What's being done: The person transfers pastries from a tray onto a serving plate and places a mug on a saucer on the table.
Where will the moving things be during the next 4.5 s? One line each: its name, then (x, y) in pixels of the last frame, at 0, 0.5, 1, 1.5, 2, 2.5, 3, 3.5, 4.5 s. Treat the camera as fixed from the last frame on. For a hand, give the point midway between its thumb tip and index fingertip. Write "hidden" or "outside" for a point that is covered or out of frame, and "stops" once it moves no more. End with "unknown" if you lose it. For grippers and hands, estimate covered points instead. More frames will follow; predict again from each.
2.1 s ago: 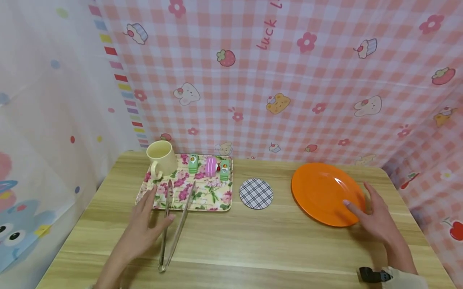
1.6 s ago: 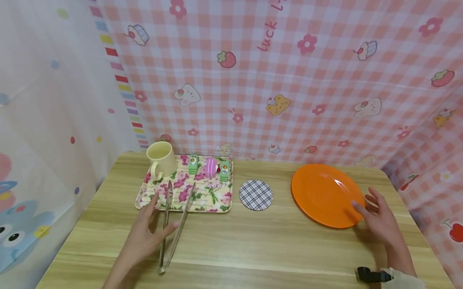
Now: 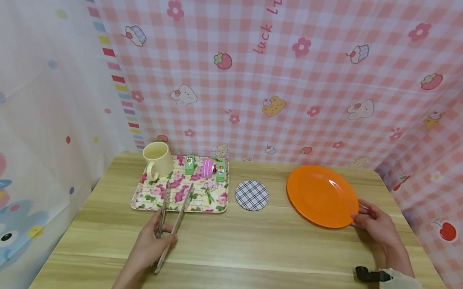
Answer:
metal tongs: (170, 225) (169, 222) (169, 221) (172, 215) (175, 204) (176, 199) (177, 197) (176, 195) (177, 192)
left hand: (171, 217) (172, 213) (174, 210) (178, 205) (178, 196) (180, 189) (181, 187) stops

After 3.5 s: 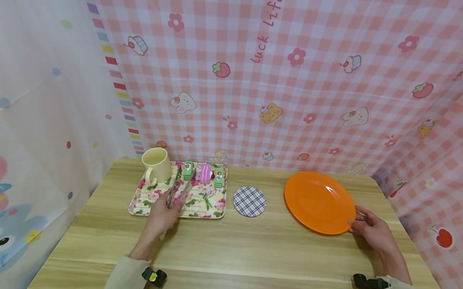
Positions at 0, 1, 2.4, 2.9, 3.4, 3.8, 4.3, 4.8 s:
metal tongs: (174, 200) (175, 197) (185, 202) (194, 205) (203, 206) (211, 207) (221, 208) (229, 210)
green cake slice: (188, 171) (188, 170) (202, 171) (212, 173) (224, 174) (232, 175) (241, 177) (250, 180)
left hand: (180, 191) (179, 190) (189, 195) (198, 198) (207, 200) (213, 200) (223, 203) (230, 205)

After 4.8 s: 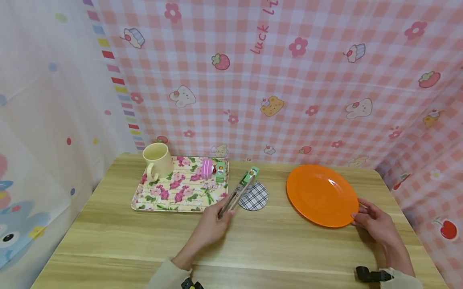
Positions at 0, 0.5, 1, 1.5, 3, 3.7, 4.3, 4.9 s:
metal tongs: (231, 205) (240, 204) (251, 202) (259, 203) (283, 202) (289, 198) stops
green cake slice: (251, 175) (260, 176) (271, 177) (281, 178) (303, 180) (306, 179) stops
left hand: (232, 199) (240, 199) (252, 197) (260, 199) (282, 197) (287, 194) stops

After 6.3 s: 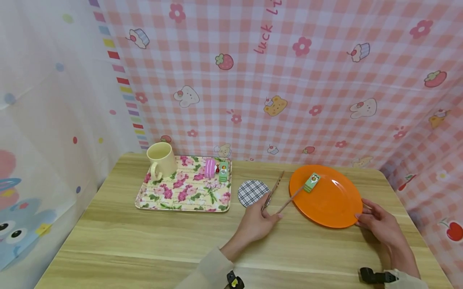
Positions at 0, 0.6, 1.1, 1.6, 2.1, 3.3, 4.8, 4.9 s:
metal tongs: (276, 206) (259, 203) (245, 199) (231, 197) (214, 195) (195, 195) stops
left hand: (272, 200) (258, 198) (246, 194) (232, 189) (219, 186) (199, 188) stops

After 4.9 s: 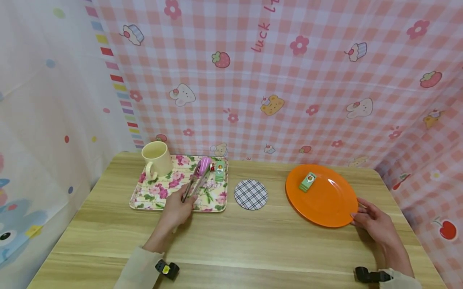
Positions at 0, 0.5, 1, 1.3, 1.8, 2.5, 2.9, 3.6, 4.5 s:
metal tongs: (191, 192) (191, 190) (191, 189) (192, 187) (196, 189) (201, 190) (207, 192) (218, 192) (227, 194)
pink cake with cherry: (206, 166) (206, 166) (207, 162) (208, 160) (213, 161) (218, 163) (224, 163) (235, 165) (247, 165)
left hand: (196, 186) (195, 185) (194, 184) (196, 184) (202, 187) (206, 186) (210, 186) (221, 189) (231, 190)

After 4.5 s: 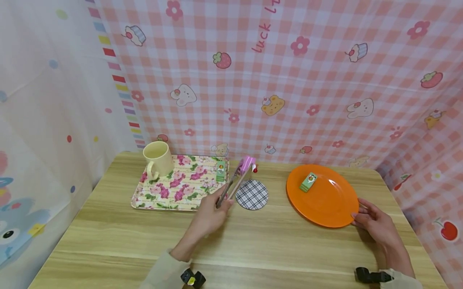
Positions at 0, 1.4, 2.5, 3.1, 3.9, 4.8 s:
metal tongs: (228, 193) (251, 199) (280, 208) (296, 212) (307, 216) (312, 218)
pink cake with cherry: (247, 165) (272, 171) (302, 183) (319, 190) (333, 197) (334, 203)
left hand: (232, 190) (253, 193) (280, 203) (294, 207) (307, 214) (309, 215)

